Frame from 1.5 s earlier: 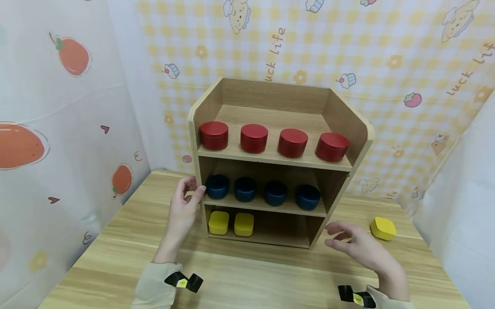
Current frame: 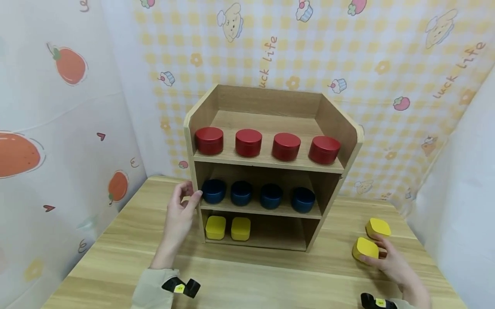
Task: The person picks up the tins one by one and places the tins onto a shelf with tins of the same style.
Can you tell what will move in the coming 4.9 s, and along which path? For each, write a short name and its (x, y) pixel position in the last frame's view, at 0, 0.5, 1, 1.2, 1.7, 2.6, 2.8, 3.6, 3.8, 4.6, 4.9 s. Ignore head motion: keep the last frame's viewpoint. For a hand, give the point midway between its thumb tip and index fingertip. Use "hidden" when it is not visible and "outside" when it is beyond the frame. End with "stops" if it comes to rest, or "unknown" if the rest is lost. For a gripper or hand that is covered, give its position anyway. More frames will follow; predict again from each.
yellow square tin: (366, 251) (366, 250) (370, 250) (373, 250) (368, 243) (338, 244) (331, 247) (294, 247) (282, 245) (268, 231) (267, 230)
right hand: (367, 246) (361, 249) (366, 248) (369, 248) (360, 242) (328, 244) (322, 247) (283, 249) (272, 248) (259, 232) (258, 231)

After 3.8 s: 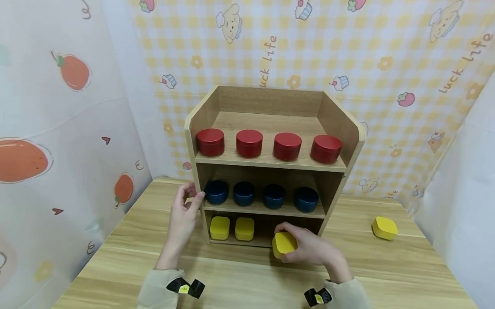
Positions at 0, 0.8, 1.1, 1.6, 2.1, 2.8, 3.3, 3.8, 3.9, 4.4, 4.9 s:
yellow square tin: (285, 245) (271, 231) stops
right hand: (275, 248) (263, 232) (262, 231) (262, 231) (262, 230) (270, 235) (292, 243) (329, 257) (338, 259) (375, 252) (391, 242)

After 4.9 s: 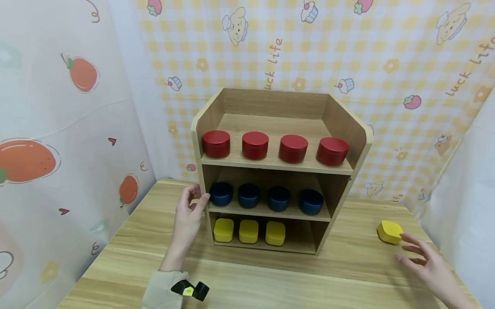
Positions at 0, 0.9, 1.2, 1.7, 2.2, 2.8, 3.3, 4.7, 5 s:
yellow square tin: (390, 233) (390, 233) (390, 233) (390, 233) (390, 233) (386, 237) (371, 245) (316, 266) (308, 260)
right hand: (397, 246) (402, 220) (400, 220) (390, 226) (387, 232) (381, 236) (364, 246) (310, 268) (302, 261)

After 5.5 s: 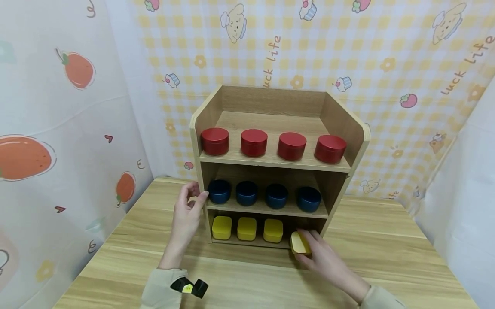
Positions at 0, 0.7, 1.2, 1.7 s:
yellow square tin: (300, 244) (299, 235) (299, 233) hidden
right hand: (295, 245) (294, 236) (294, 233) unknown

